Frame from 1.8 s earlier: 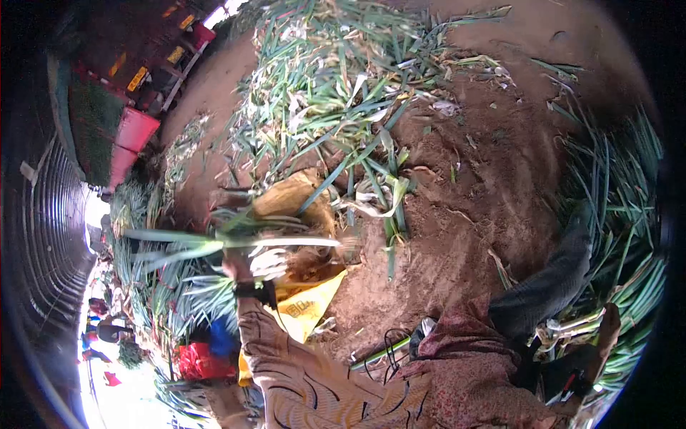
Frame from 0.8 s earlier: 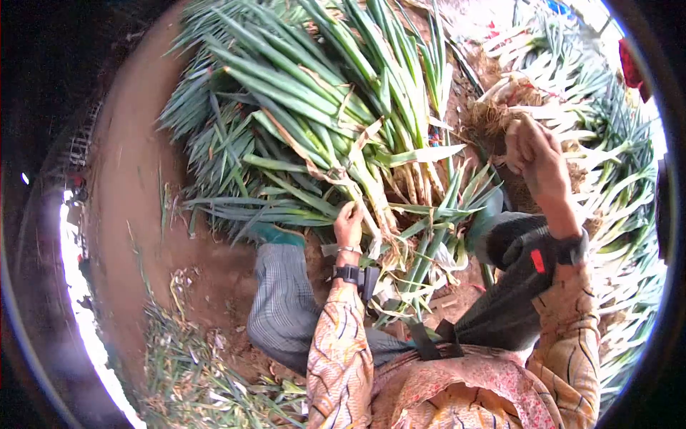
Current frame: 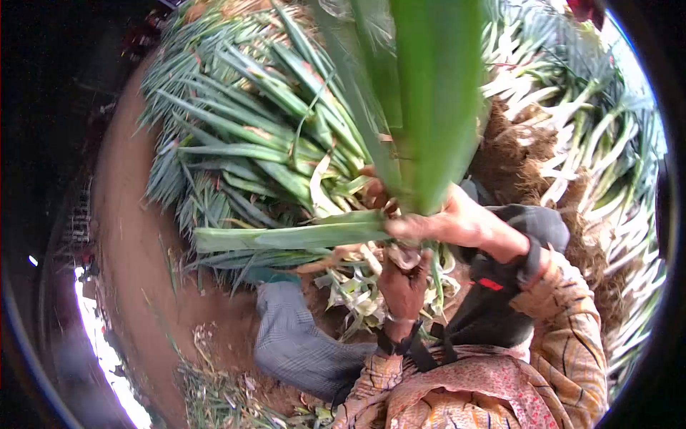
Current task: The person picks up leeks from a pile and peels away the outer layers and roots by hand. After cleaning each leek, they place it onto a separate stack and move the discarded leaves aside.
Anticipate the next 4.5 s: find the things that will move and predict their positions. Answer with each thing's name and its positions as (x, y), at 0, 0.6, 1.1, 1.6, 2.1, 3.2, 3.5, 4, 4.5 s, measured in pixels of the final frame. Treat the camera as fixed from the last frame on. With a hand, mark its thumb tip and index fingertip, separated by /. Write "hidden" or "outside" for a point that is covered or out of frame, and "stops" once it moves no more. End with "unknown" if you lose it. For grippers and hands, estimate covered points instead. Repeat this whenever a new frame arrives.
leek with white stalk and green leaves: (413, 198) (441, 191) (506, 152) (478, 166) (496, 176) (549, 139) (525, 139) (525, 132) (478, 116)
pale leek skin peeling: hidden hidden hidden hidden hidden hidden hidden (444, 278) (353, 343)
left hand: (422, 254)/(400, 241) (392, 246)/(396, 238) (342, 279)/(335, 280) (449, 222)/(440, 213) (424, 309)/(423, 286) (256, 358)/(250, 349) (353, 295)/(310, 260) (431, 297)/(417, 297) (364, 371)/(342, 357)
right hand: (396, 222)/(379, 177) (422, 202)/(415, 189) (484, 125)/(479, 127) (459, 134)/(457, 143) (490, 128)/(471, 136) (576, 88)/(573, 99) (549, 80)/(544, 88) (512, 82)/(510, 93) (481, 67)/(483, 81)

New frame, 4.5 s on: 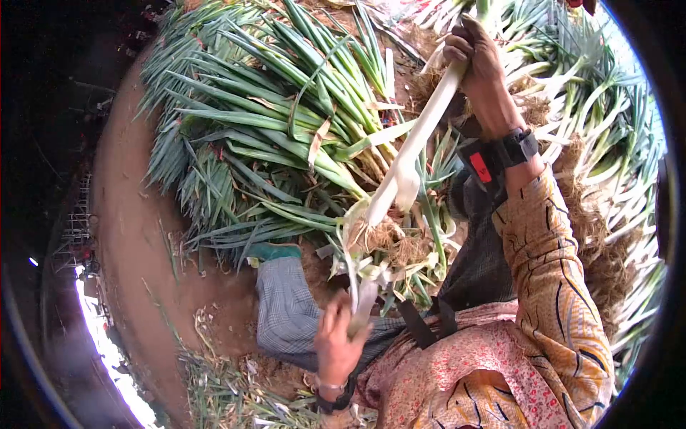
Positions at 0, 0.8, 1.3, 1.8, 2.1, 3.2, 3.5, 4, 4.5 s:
leek with white stalk and green leaves: (463, 56) (440, 61) (445, 69) (453, 58) (365, 129) (352, 157) (338, 174) (377, 281) (345, 110)
pale leek skin peeling: (359, 290) (349, 357) hidden hidden hidden hidden hidden hidden hidden
white strip of leek skin: hidden hidden hidden hidden hidden (430, 372) (567, 383) (446, 307) (542, 327)
left hand: (371, 322)/(348, 305) (355, 362)/(362, 356) (389, 261)/(365, 218) (353, 324)/(336, 304) (412, 289)/(400, 272) (373, 271)/(382, 271) (361, 270)/(365, 269) (383, 394)/(366, 369) (390, 345)/(384, 337)
right hand: (462, 18)/(465, 29) (436, 37)/(431, 46) (452, 32)/(458, 46) (447, 31)/(450, 41) (346, 182)/(318, 145) (484, 373)/(480, 356) (575, 288)/(555, 281) (390, 243)/(365, 245) (425, 382)/(401, 270)

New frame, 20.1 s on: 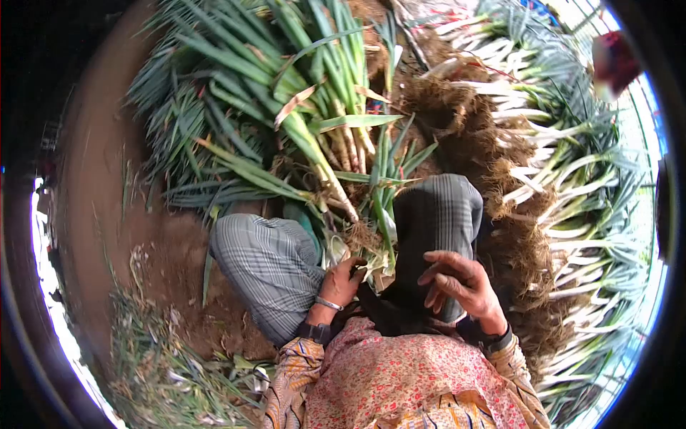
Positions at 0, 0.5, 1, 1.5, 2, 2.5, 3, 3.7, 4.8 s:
leek with white stalk and green leaves: (298, 134) (298, 134) (298, 134) (298, 135) (307, 138) (396, 84) (373, 96) (381, 95) hidden
left hand: (364, 270)/(363, 260) (315, 285)/(317, 278) (310, 197)/(309, 190) (314, 152)/(315, 159) (305, 167)/(294, 154) (299, 224)/(293, 224) (357, 118)/(358, 118) (373, 142)/(359, 123) unknown
right hand: (439, 279)/(429, 256) (369, 325)/(357, 289) (311, 135)/(299, 123) (397, 81)/(393, 79) (281, 130)/(293, 108) (376, 45)/(368, 55) (347, 46)/(342, 56) (364, 52)/(358, 61) unknown

